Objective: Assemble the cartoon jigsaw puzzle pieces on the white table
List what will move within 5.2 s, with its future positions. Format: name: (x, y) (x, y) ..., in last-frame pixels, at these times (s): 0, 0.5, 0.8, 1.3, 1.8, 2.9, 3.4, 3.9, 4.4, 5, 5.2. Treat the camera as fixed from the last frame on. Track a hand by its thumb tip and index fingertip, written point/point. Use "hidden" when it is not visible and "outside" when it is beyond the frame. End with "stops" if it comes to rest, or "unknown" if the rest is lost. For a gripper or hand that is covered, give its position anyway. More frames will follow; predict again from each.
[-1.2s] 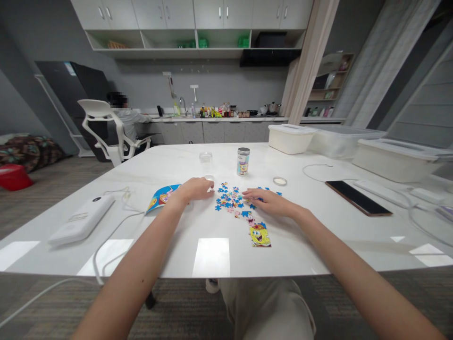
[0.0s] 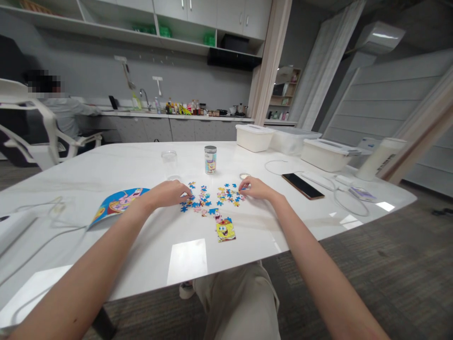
left hand: (186, 196)/(190, 198) (188, 198)/(193, 200) (191, 198)/(198, 198) (191, 199)/(196, 199) (190, 199)/(194, 199) (168, 195)/(166, 199) (182, 196)/(176, 201) (168, 195)/(166, 196) (173, 197)/(174, 199) (181, 190)/(182, 187) (187, 190)/(189, 189)
right hand: (242, 192)/(239, 192) (243, 190)/(238, 191) (242, 189)/(238, 190) (240, 189)/(236, 190) (241, 190)/(236, 192) (232, 178)/(227, 179) (231, 185)/(228, 187) (235, 182)/(231, 185) (237, 183)/(234, 185) (231, 176)/(230, 177) (229, 179)/(229, 179)

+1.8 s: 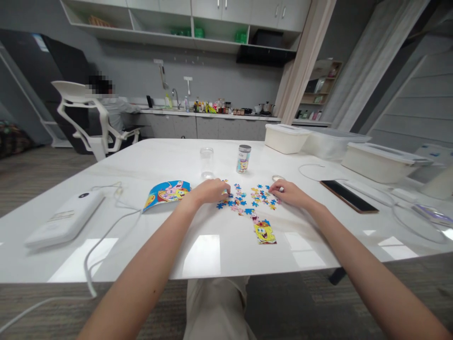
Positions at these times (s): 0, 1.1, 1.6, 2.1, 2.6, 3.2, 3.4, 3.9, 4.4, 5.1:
small pink and orange jigsaw piece: hidden hidden hidden hidden hidden hidden hidden hidden (226, 181) (250, 213)
left hand: (225, 195)/(227, 196) (205, 189)/(202, 193) (217, 192)/(211, 195) (205, 189)/(201, 190) (209, 191)/(208, 193) (216, 186)/(216, 183) (221, 186)/(222, 185) (224, 187)/(224, 184) (232, 187)/(227, 189) (249, 212)/(249, 215)
right hand: (275, 192)/(269, 193) (266, 178)/(261, 179) (264, 186)/(261, 187) (268, 183)/(264, 185) (271, 184)/(267, 186) (268, 176)/(265, 177) (265, 180)/(264, 179) (263, 180)/(262, 181) (261, 181)/(259, 182) (257, 200)/(249, 200)

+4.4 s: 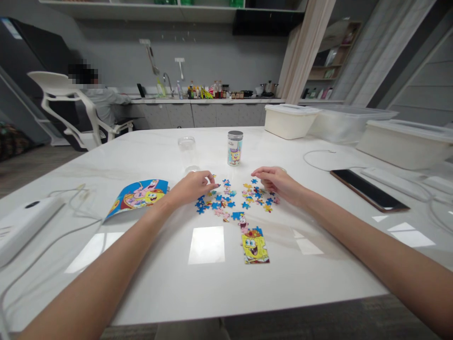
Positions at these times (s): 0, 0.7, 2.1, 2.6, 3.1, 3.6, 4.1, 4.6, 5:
small pink and orange jigsaw piece: (212, 178) (238, 220) (243, 236) stops
left hand: (219, 185)/(214, 187) (236, 219)/(237, 222) (238, 238)/(249, 239) (239, 240)/(249, 244) (239, 241)/(250, 240) (239, 242)/(249, 240) (231, 220)/(237, 217) stops
right hand: (254, 177)/(252, 177) (248, 202)/(238, 202) (251, 222)/(245, 224) (250, 225)/(248, 225) (249, 222)/(250, 221) (249, 222)/(251, 222) (253, 209)/(252, 211) (256, 202)/(251, 205) (256, 203)/(253, 205)

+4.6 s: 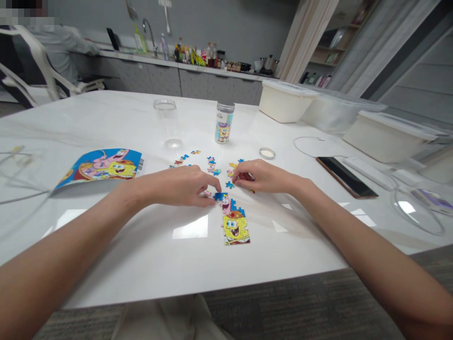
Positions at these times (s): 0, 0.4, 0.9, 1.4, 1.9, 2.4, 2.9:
left hand: (213, 201)/(218, 197) (214, 201)/(219, 195) (211, 201)/(214, 188) (176, 173)/(172, 174) (182, 172)/(178, 175) (176, 154)/(176, 157) (175, 156)/(174, 157)
right hand: (240, 183)/(235, 186) (240, 184)/(236, 186) (241, 172)/(236, 172) (257, 162)/(254, 164) (231, 181)/(227, 176) (246, 180)/(231, 180) (289, 174)/(276, 161)

